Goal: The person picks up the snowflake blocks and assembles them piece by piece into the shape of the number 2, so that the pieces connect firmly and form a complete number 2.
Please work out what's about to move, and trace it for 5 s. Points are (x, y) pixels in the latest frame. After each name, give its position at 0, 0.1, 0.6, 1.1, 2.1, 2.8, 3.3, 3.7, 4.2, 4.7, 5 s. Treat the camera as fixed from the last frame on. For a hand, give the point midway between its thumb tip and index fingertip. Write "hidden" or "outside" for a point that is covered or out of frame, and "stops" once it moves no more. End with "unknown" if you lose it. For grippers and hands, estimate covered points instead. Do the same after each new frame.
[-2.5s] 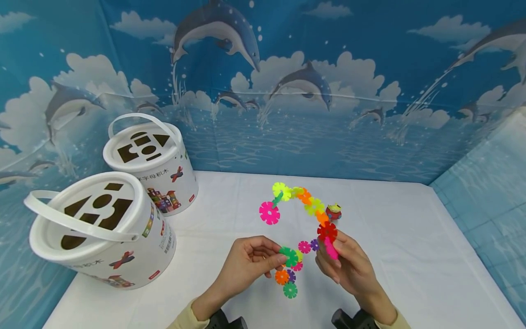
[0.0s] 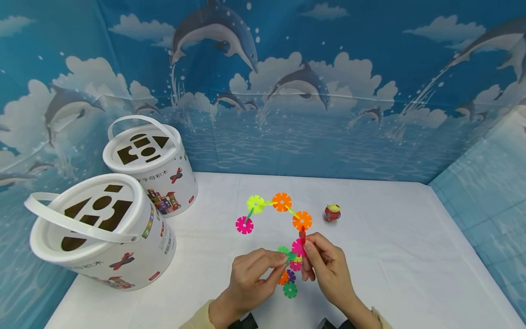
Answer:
curved chain of colorful snowflake blocks: (302, 220) (303, 219) (303, 217) (320, 212) (310, 220) (310, 218) (323, 209) (325, 208) (326, 208) (329, 207) (332, 205)
dark green snowflake block: (291, 258) (291, 256) (286, 250) (287, 250) (288, 250) (286, 244) (296, 233) (299, 233) (299, 234) (305, 234) (310, 235)
orange snowflake block: (284, 278) (284, 278) (284, 278) (284, 278) (284, 278) (284, 278) (284, 278) (282, 275) (277, 275) (272, 270) (275, 261)
left hand: (295, 263) (295, 262) (291, 255) (292, 258) (295, 259) (293, 251) (296, 258) (292, 271) (288, 273) (283, 267) (285, 258)
right hand: (311, 247) (310, 245) (306, 243) (318, 238) (305, 246) (305, 245) (316, 234) (319, 233) (320, 234) (324, 233) (330, 231)

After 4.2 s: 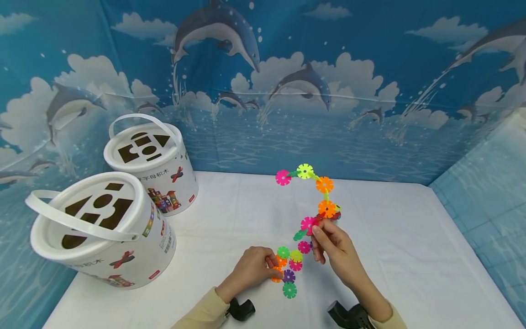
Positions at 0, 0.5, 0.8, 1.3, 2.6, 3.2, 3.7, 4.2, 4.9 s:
curved chain of colorful snowflake blocks: (327, 208) (330, 207) (333, 206) (331, 206) (327, 210) (330, 211) (329, 211) (325, 214) (321, 218)
dark green snowflake block: (300, 234) (305, 234) (311, 235) (310, 237) (303, 241) (302, 242) (302, 242) (300, 246) (296, 247)
orange snowflake block: (277, 275) (272, 270) (276, 261) (287, 254) (291, 251) (293, 253) (294, 255) (292, 257) (290, 257)
left hand: (288, 273) (283, 267) (286, 258) (293, 252) (297, 254) unknown
right hand: (321, 234) (325, 233) (330, 232) (330, 232) (323, 237) (323, 240) (325, 240) (321, 243) (316, 246)

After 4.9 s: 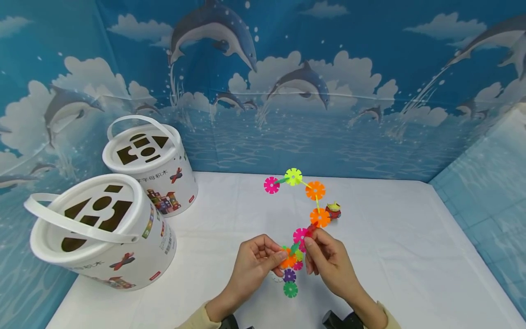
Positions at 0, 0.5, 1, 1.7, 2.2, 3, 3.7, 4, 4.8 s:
curved chain of colorful snowflake blocks: (320, 218) (316, 212) (318, 212) (313, 205) (321, 198) (321, 194) (323, 192) (325, 192) (329, 195)
dark green snowflake block: (295, 247) (295, 244) (296, 243) (293, 239) (302, 230) (306, 227) stops
orange snowflake block: (288, 258) (288, 255) (287, 252) (286, 248) (294, 240) (298, 238) stops
left hand: (293, 253) (293, 250) (293, 246) (291, 243) (291, 238) (296, 255) (292, 256) (297, 249) (295, 249)
right hand: (315, 246) (314, 242) (315, 239) (300, 254) (308, 246) (313, 242) stops

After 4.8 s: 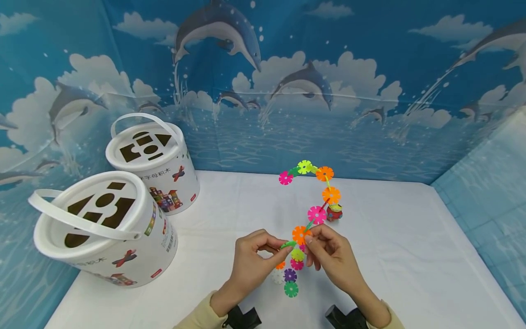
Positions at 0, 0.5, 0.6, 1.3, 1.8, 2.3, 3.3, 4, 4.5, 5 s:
right hand: (315, 241) (314, 243) (314, 244) (312, 248) stops

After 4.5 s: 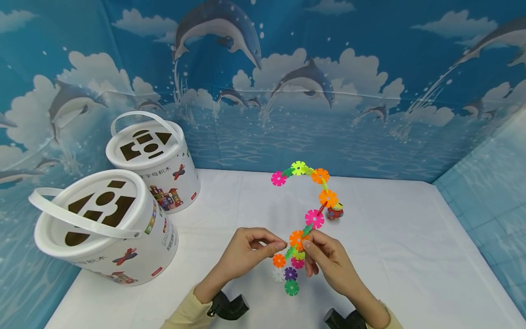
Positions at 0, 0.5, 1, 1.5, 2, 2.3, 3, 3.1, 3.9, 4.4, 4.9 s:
curved chain of colorful snowflake blocks: (328, 198) (329, 198) (335, 195) (334, 195) (337, 194) (338, 194) (338, 194) (338, 194) (339, 202) (334, 199) (331, 199)
left hand: (292, 246) (293, 247) (290, 253) (287, 263) (284, 253) (287, 250) (292, 254) stops

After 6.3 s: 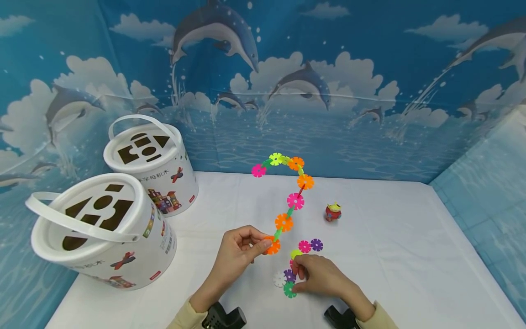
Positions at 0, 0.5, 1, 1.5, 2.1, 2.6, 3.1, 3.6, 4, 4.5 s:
curved chain of colorful snowflake blocks: (306, 182) (304, 182) (304, 182) (302, 182) (305, 184) (307, 186) (309, 187) (309, 187) (310, 189) (312, 194)
dark green snowflake block: (290, 290) (289, 287) (290, 285) (289, 260) (287, 241) (286, 242) (286, 244) (287, 243) (286, 246) (281, 249)
right hand: (301, 284) (301, 288) (297, 287) (299, 260) (300, 244) (298, 247) (299, 250) (301, 247) (298, 249) (295, 255)

